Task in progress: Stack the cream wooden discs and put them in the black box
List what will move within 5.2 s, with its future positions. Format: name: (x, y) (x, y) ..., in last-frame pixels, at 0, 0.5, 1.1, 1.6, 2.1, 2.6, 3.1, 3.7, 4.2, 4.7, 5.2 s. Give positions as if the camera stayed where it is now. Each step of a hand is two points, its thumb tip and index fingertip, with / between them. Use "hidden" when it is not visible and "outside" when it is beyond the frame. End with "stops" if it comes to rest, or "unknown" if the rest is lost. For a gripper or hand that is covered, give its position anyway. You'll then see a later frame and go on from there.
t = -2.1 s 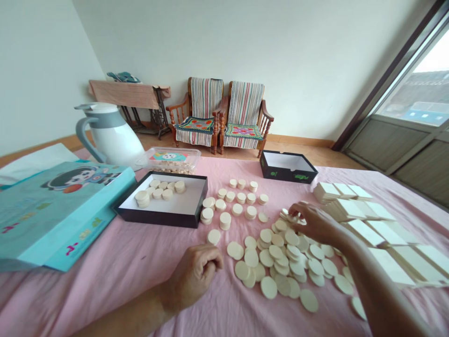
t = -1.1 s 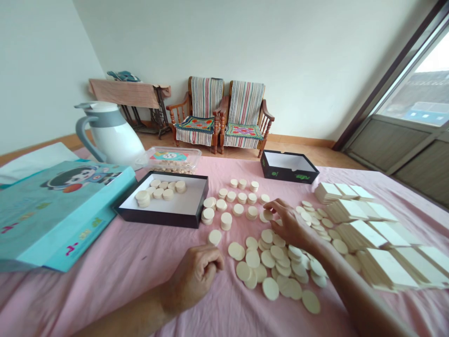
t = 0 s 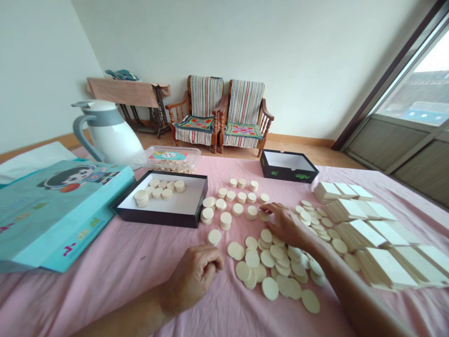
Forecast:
cream wooden disc: hidden hidden (281, 224) (265, 214) (264, 216) (264, 216) (264, 216) hidden hidden hidden hidden
cream wooden disc: hidden hidden hidden hidden (285, 212) (285, 212) (286, 211) (265, 214) (264, 214) (264, 214) hidden
cream wooden disc: hidden hidden hidden hidden hidden hidden hidden hidden (292, 218) (285, 214) (267, 213)
right hand: (271, 222)/(261, 211) (269, 219)/(263, 208) (283, 228)/(276, 224) (269, 218)/(262, 208) (291, 209)/(286, 207) (288, 211)/(281, 204) (287, 212)/(282, 207) (267, 219)/(261, 208) (284, 214)/(287, 214) (280, 216)/(279, 214) (267, 216)/(273, 213)

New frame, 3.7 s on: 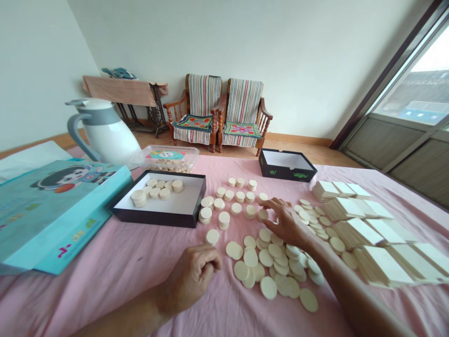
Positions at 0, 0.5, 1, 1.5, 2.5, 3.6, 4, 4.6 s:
cream wooden disc: hidden (290, 217) (283, 213) (266, 212) stops
cream wooden disc: hidden hidden hidden hidden hidden (283, 220) (282, 219) (280, 210)
right hand: (265, 218)/(260, 207) (283, 213)/(285, 213) (279, 215)/(277, 214) (265, 215)/(271, 212) (286, 218)/(287, 216) (281, 221)/(284, 219) (281, 220)/(283, 217) (284, 214)/(280, 210)

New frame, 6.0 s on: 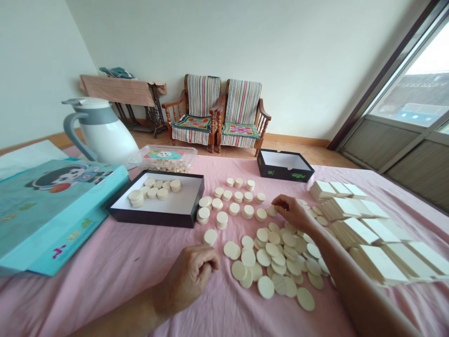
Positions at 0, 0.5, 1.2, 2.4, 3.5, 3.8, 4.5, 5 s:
cream wooden disc: hidden hidden hidden hidden (248, 259) (248, 259) (247, 257) (241, 230)
left hand: (203, 267)/(214, 274) (203, 266)/(214, 275) (202, 266)/(213, 274) (197, 257)/(206, 267) (193, 254)/(202, 263) stops
right hand: (278, 207)/(275, 207) (273, 215)/(270, 207) (278, 214)/(273, 208) (242, 239)/(237, 232) (245, 236)/(237, 225) (241, 237)/(233, 225) (260, 261)/(242, 258) (240, 233)/(245, 231)

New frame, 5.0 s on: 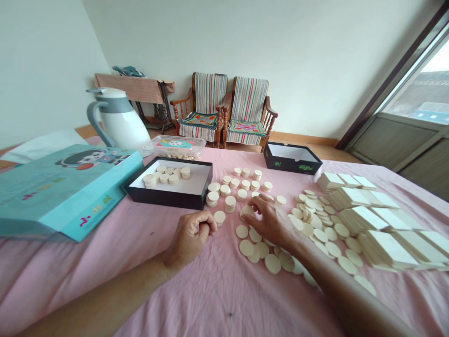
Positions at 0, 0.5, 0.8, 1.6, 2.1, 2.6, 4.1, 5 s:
cream wooden disc: hidden (255, 224) (255, 224) (245, 213) (244, 212) (244, 212) hidden hidden
right hand: (247, 214)/(252, 213) (255, 215)/(254, 212) (265, 228)/(255, 224) (250, 209)/(251, 211) (247, 236)/(240, 230) (258, 224)/(254, 224) (246, 217)/(242, 207) (248, 219)/(241, 219)

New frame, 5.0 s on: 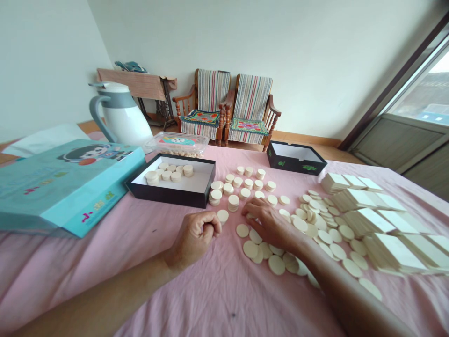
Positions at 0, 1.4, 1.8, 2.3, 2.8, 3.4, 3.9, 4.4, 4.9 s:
right hand: (251, 218)/(244, 218) (286, 196)/(285, 197) (287, 190)/(289, 190) (261, 243)/(254, 231) (278, 244)/(271, 237) (315, 215)/(308, 209) (284, 245)/(280, 244) (295, 221)/(292, 217) (287, 210)/(287, 211)

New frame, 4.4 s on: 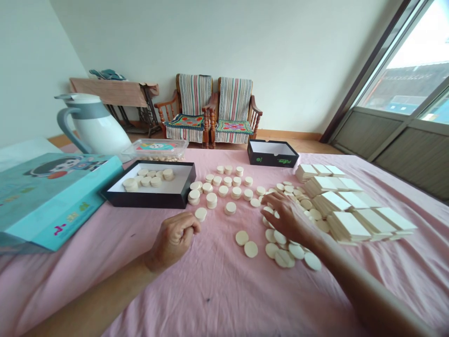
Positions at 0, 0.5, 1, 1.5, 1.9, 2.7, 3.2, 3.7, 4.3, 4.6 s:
cream wooden disc: (241, 238) (241, 238) (241, 238) (241, 238) (241, 238) (241, 238) (241, 238) (241, 236) (243, 227) (243, 213)
right hand: (264, 210)/(263, 208) (260, 202)/(260, 203) (253, 216)/(259, 216) (269, 206)/(262, 205) (267, 220)/(253, 216) (259, 191)/(260, 188) (248, 227)/(248, 224) (248, 232)/(247, 231) (246, 229)/(243, 223) (247, 217)/(243, 211)

